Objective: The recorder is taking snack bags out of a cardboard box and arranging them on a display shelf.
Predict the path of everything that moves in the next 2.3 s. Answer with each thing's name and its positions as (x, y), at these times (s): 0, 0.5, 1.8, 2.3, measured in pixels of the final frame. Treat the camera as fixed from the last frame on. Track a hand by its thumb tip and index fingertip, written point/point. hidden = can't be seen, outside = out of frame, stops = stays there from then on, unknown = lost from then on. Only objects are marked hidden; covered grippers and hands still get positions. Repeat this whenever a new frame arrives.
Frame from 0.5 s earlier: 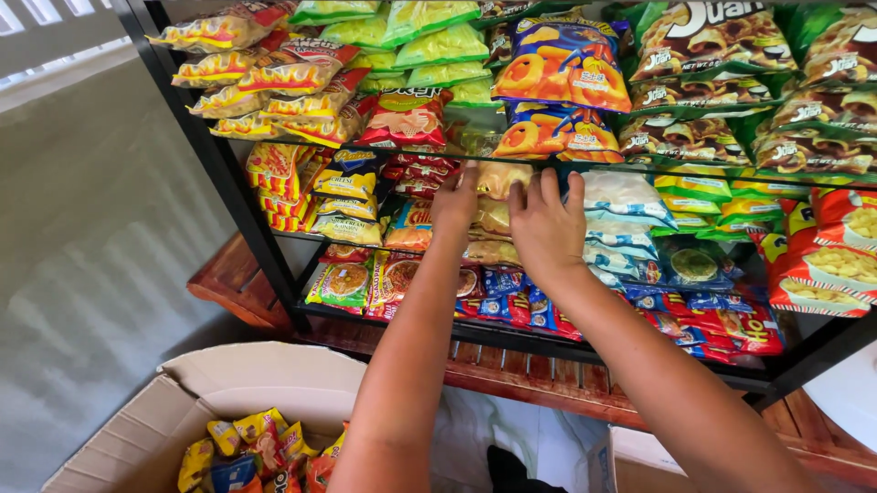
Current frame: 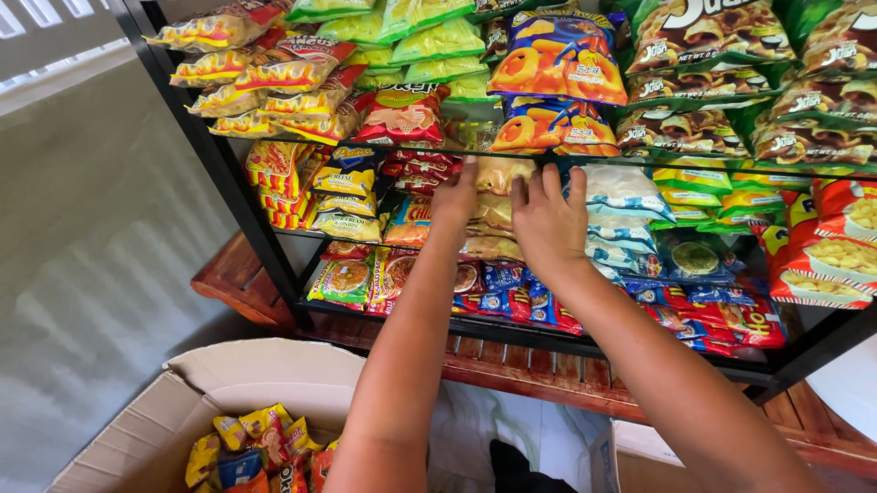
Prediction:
left hand: (473, 156)/(466, 175) (472, 158)/(467, 174) (308, 368)/(326, 375) (329, 465)/(337, 462)
right hand: (525, 202)/(525, 178) (529, 211)/(522, 182) (385, 388)/(369, 371) (362, 475)/(353, 471)

